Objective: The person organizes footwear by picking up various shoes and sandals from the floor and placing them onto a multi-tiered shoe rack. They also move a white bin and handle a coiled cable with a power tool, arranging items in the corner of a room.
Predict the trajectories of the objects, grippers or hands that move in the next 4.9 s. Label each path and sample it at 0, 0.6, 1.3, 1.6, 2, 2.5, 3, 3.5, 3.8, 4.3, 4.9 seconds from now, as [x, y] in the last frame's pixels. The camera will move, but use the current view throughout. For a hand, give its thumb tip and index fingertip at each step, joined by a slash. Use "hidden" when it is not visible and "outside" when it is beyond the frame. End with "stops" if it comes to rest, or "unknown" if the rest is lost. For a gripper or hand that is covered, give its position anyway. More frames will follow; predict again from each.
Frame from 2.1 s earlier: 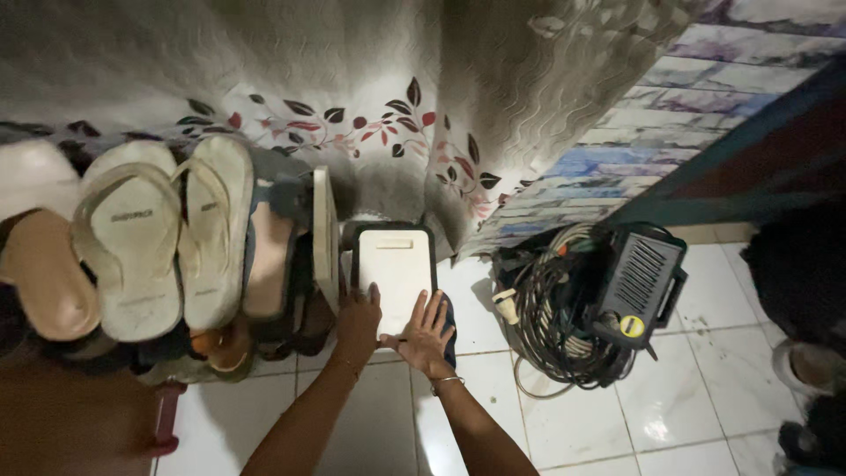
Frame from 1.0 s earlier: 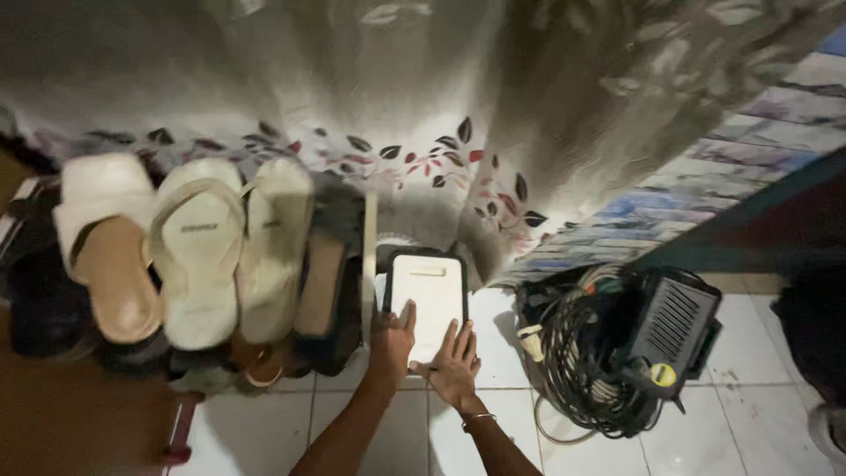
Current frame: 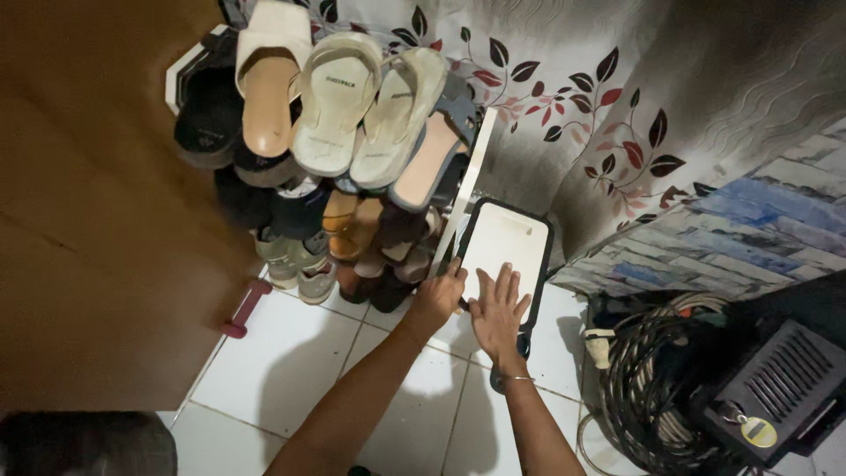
left hand: [458, 304]/[459, 275] [455, 307]/[457, 292] [452, 314]/[456, 288] [445, 325]/[458, 289] [450, 319]/[462, 288] [451, 333]/[473, 302] [463, 338]/[481, 308] [472, 348]/[484, 313] [475, 346]/[483, 320] [567, 445]/[578, 408] [627, 436]/[610, 400]
right hand: [471, 302]/[481, 271] [471, 304]/[480, 274] [468, 304]/[478, 275] [469, 307]/[478, 277] [471, 304]/[481, 275] [486, 326]/[508, 301] [488, 347]/[516, 308] [481, 362]/[519, 315] [492, 372]/[525, 321] [551, 433]/[571, 390] [617, 428]/[665, 406]

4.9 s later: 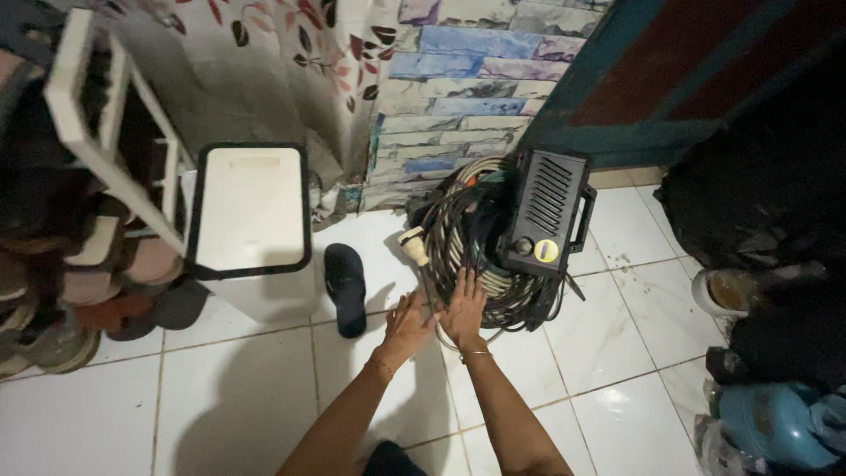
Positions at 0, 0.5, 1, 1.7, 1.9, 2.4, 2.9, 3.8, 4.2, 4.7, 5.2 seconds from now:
coiled hose and cable bundle: [473, 249] [473, 249] [472, 242] [473, 241] [474, 246] [461, 250] [431, 260] [397, 262] stops
black pressure washer: [545, 212] [545, 212] [545, 212] [545, 212] [545, 212] [540, 214] [509, 221] [471, 221] stops
left hand: [438, 314]/[418, 289] [456, 294]/[426, 269] [446, 277]/[433, 266] [443, 275]/[438, 272] [443, 278]/[444, 275] [428, 284]/[427, 278] [392, 297]/[389, 289] [355, 302]/[358, 299] [363, 304]/[352, 286] [356, 297]/[343, 276] [370, 266]/[368, 247]
right hand: [434, 311]/[464, 269] [449, 279]/[485, 250] [452, 270]/[482, 244] [446, 264]/[478, 245] [446, 269]/[478, 247] [435, 278]/[464, 252] [398, 289]/[430, 261] [361, 298]/[391, 257] [363, 296]/[393, 257] [375, 267]/[397, 265] [389, 264]/[407, 247]

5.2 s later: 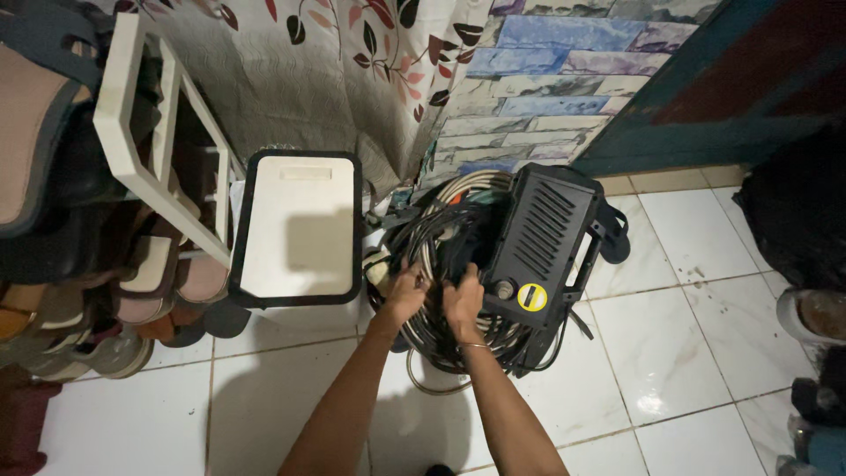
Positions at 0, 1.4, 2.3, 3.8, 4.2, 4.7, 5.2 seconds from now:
left hand: [426, 281]/[423, 260] [419, 263]/[421, 245] [424, 268]/[424, 248] [433, 297]/[428, 270] [436, 300]/[427, 278] [433, 277]/[424, 265] [452, 261]/[438, 237]
right hand: [448, 283]/[467, 265] [463, 235]/[456, 235] [452, 250]/[446, 250] [437, 246]/[441, 229] [434, 255]/[450, 243] [449, 249]/[450, 249] [461, 235]/[462, 229]

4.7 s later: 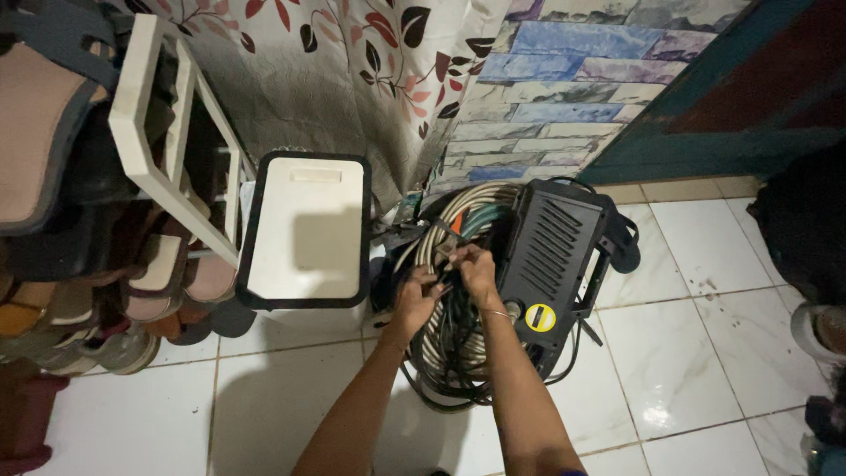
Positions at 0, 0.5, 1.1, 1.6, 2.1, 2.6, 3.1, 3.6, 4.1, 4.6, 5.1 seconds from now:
left hand: [438, 285]/[430, 273] [459, 271]/[444, 246] [462, 267]/[444, 243] [460, 268]/[441, 245] [457, 262]/[446, 242] [453, 270]/[438, 240] [455, 271]/[440, 253] [450, 272]/[432, 250] stops
right hand: [456, 257]/[457, 257] [468, 244]/[469, 237] [470, 238]/[470, 233] [474, 230]/[473, 223] [452, 240]/[452, 226] [447, 242]/[457, 229] [454, 240]/[454, 235] [455, 245]/[460, 239] [453, 250]/[458, 241] [455, 249]/[457, 244] [460, 246]/[459, 242]

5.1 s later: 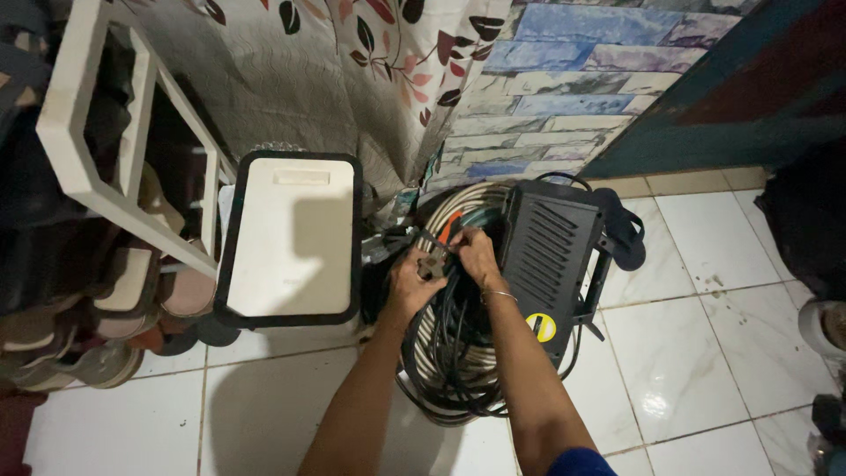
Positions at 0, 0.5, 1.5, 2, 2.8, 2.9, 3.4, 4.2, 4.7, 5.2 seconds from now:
left hand: [444, 277]/[430, 258] [445, 279]/[431, 259] [440, 283]/[425, 261] [441, 279]/[425, 260] [437, 282]/[428, 257] [437, 282]/[429, 257] [436, 284]/[422, 255] [427, 293]/[419, 256] [395, 329]/[389, 301] [378, 350]/[363, 338]
right hand: [457, 247]/[456, 243] [455, 252]/[456, 243] [437, 241]/[439, 245] [441, 236]/[442, 235] [440, 224]/[458, 209] [436, 228]/[456, 216] [440, 227]/[462, 207] [445, 308]/[466, 278] [436, 348]/[459, 297] [427, 334]/[456, 290]

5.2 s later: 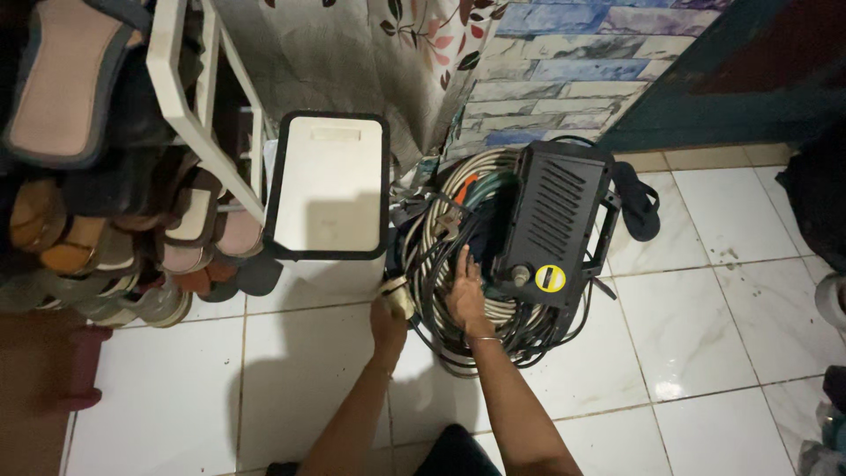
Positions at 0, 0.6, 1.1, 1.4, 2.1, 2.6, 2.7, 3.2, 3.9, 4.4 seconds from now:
coiled hose and cable bundle: [467, 262] [459, 265] [464, 265] [476, 266] [505, 262] [507, 267] [509, 267] [544, 274] stops
black pressure washer: [556, 222] [556, 222] [556, 222] [556, 222] [556, 222] [549, 224] [545, 225] [545, 226] [519, 201] [513, 192]
left hand: [397, 305]/[383, 294] [412, 315]/[404, 308] [416, 305]/[404, 297] [419, 306]/[413, 301] [479, 315]/[465, 267] [468, 315]/[460, 266] [472, 314]/[462, 267] [492, 285]/[487, 250] [507, 273]/[482, 229] [489, 267]/[471, 219]
right hand: [443, 289]/[472, 247] [449, 294]/[468, 248] [449, 291]/[470, 248] [449, 301]/[480, 258] [556, 305]/[565, 307] [590, 250]/[594, 249] [589, 250]/[593, 252] [592, 254]/[599, 246] [519, 239]/[541, 232] [506, 233]/[526, 223]

